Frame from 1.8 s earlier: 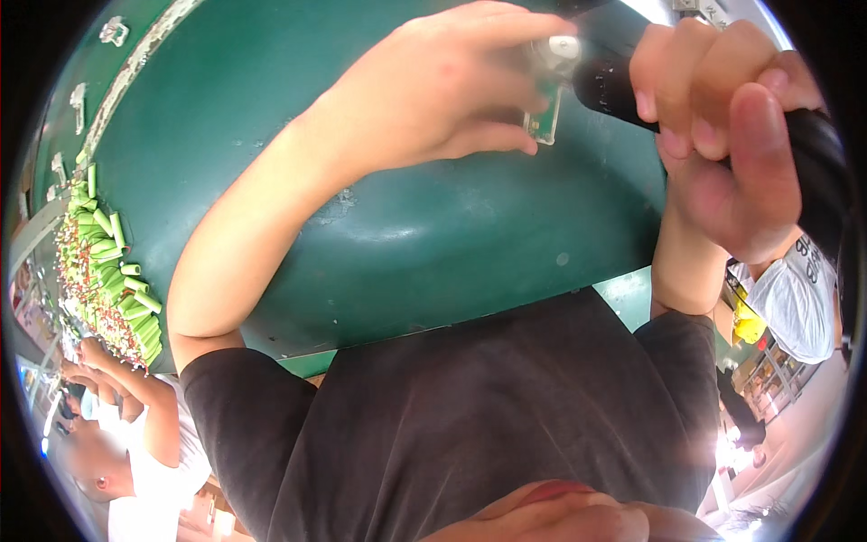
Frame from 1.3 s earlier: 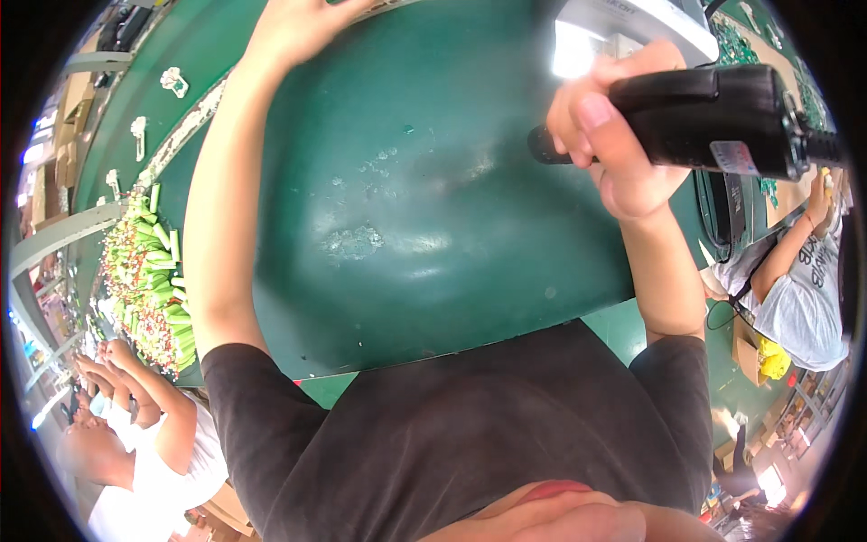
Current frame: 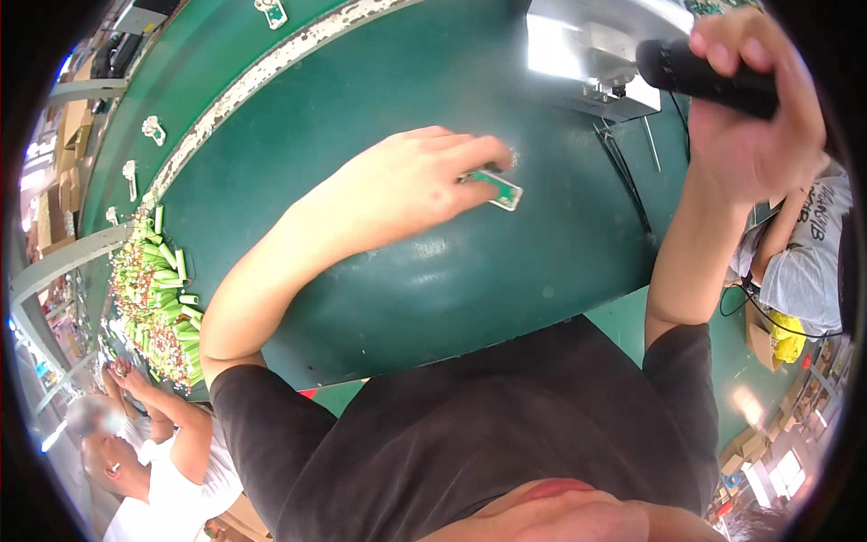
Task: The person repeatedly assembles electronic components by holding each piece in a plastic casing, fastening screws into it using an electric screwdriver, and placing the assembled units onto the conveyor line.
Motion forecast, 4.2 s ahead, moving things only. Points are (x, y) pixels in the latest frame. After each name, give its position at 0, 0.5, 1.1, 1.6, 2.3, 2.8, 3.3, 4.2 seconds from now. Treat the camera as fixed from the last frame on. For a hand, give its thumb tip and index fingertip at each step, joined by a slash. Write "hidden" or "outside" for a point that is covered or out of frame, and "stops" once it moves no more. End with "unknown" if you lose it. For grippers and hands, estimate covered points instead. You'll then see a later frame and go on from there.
black electric screwdriver: (738, 81) (655, 105) (621, 73) (601, 72) (624, 45) (651, 59) (704, 64) (599, 105)
clear casing with circuit board: (488, 184) (509, 144) (506, 145) hidden hidden hidden (193, 88) (193, 88)
left hand: (451, 192)/(479, 181) (493, 187)/(505, 161) (497, 189)/(511, 166) unknown

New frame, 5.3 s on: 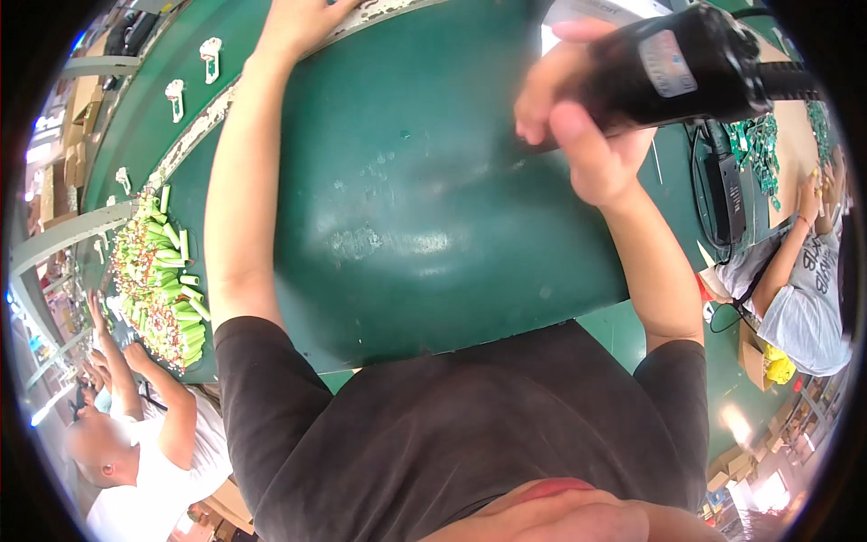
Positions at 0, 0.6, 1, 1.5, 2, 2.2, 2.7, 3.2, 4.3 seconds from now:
black electric screwdriver: (643, 79) (733, 129) (700, 85) (621, 118) (579, 110) (584, 99) (629, 92) (631, 71) (713, 94)
clear casing with circuit board: hidden (446, 26) (517, 148) (527, 150) (531, 153) (527, 151) (349, 78) (221, 58) (221, 58)
left hand: outside (460, 79)/(455, 66) (501, 183)/(508, 159) (501, 186)/(516, 162) (505, 188)/(516, 161) (503, 186)/(510, 162) outside outside (492, 169)/(506, 164)
right hand: (549, 104)/(560, 25) (769, 105)/(752, 100) (730, 42)/(734, 45) (638, 102)/(628, 131) (549, 78)/(577, 31) (539, 87)/(560, 28) (524, 103)/(540, 30) (559, 116)/(564, 23) (787, 162)/(725, 28)

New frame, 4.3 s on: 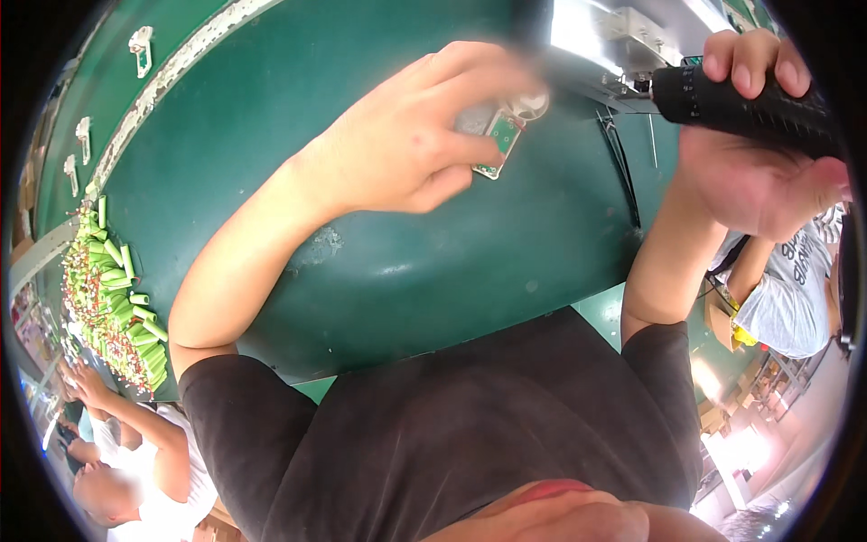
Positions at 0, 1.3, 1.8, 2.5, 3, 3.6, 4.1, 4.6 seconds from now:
black electric screwdriver: (759, 108) (623, 110) (637, 112) (638, 100) (709, 121) (766, 148) (790, 114) (782, 160)
clear casing with circuit board: (505, 131) (494, 128) (492, 127) (482, 133) (429, 79) hidden hidden hidden
clear casing with circuit board: hidden hidden hidden hidden hidden hidden (509, 149) (485, 141)
left hand: (475, 151)/(493, 147) (481, 174)/(488, 153) (487, 180)/(496, 150) (488, 177)/(494, 151) (453, 115)/(453, 85) outside (491, 170)/(500, 68) (478, 176)/(491, 136)

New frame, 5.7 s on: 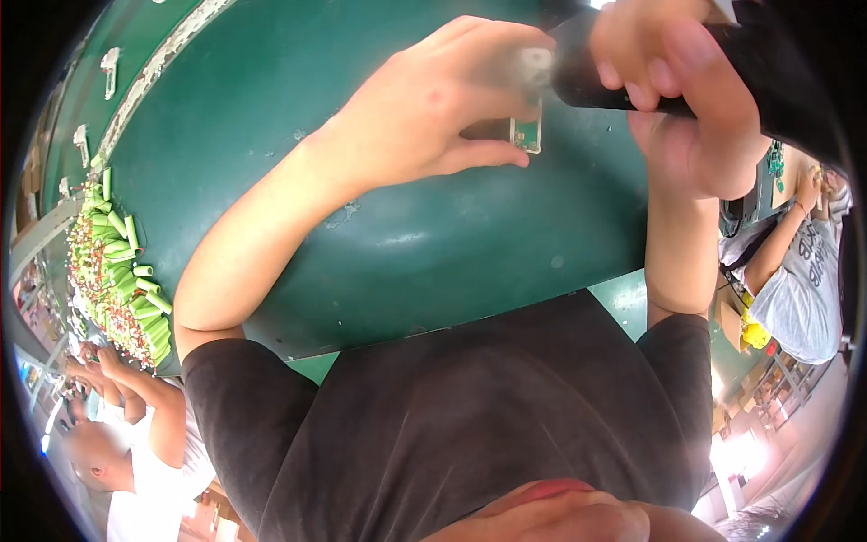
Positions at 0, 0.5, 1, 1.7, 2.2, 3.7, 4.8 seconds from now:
black electric screwdriver: (711, 75) (700, 42) (770, 99) hidden hidden (699, 83) (681, 12)
clear casing with circuit board: (528, 100) (512, 94) (465, 35) outside (86, 109) stops
clear casing with circuit board: hidden hidden hidden hidden (514, 24) (514, 118) outside
left hand: (509, 146)/(513, 115) (503, 143)/(508, 118) (470, 78)/(469, 48) outside (451, 83)/(478, 73) (510, 160)/(515, 124) outside
right hand: (656, 12)/outside (616, 3)/outside unknown

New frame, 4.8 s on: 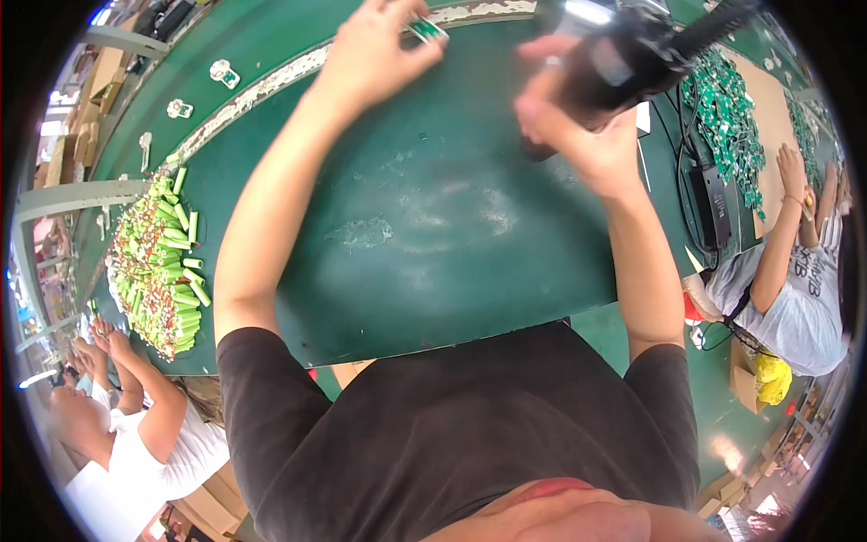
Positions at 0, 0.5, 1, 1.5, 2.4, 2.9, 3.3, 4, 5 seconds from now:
black electric screwdriver: (603, 79) (595, 86) (726, 106) (669, 100) (594, 111) (603, 108) (604, 117) (613, 85) (701, 96)
clear casing with circuit board: (421, 26) (216, 96) stops
clear casing with circuit board: hidden outside (499, 98) (514, 139) (507, 145) (515, 148) (510, 147) hidden (248, 61)
left hand: (442, 43)/(424, 21) outside (501, 146)/(501, 136) (511, 184)/(516, 153) (515, 162)/(518, 145) (511, 190)/(515, 172) (509, 188)/(514, 170) (428, 44)/(417, 13) (475, 164)/(506, 161)
right hand: (520, 108)/(521, 51) (510, 119)/(528, 78) (705, 73)/(733, 33) (652, 69)/(649, 98) (549, 79)/(611, 24) (535, 89)/(601, 40) (544, 99)/(565, 90) (519, 101)/(542, 91) (715, 60)/(714, 59)

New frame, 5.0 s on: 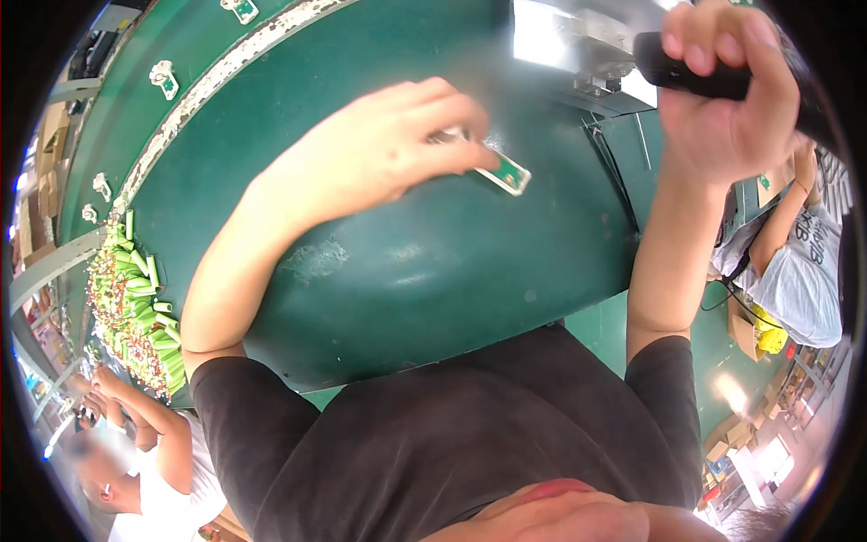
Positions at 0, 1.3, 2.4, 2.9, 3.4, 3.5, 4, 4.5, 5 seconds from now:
black electric screwdriver: (738, 79) (598, 95) (574, 74) (592, 84) (617, 76) (616, 72) (749, 99) (702, 104) (617, 130)
clear casing with circuit board: (488, 161) (478, 146) (475, 148) (474, 147) hidden hidden hidden (221, 48) (221, 48)
clear casing with circuit board: hidden hidden hidden hidden hidden hidden hidden (458, 97) (476, 159)
left hand: (430, 158)/(469, 151) (470, 195)/(480, 168) (473, 192)/(482, 173) (468, 194)/(482, 173) (257, 24)/outside (253, 22)/(260, 3) (270, 5)/(267, 0) (447, 166)/(459, 153) (464, 207)/(465, 167)
right hand: (763, 37)/(757, 32) (527, 23)/outside (477, 43)/outside (497, 74)/outside (503, 79)/outside (516, 78)/outside (796, 139)/(768, 102) (774, 135)/(746, 109) (687, 132)/(656, 116)

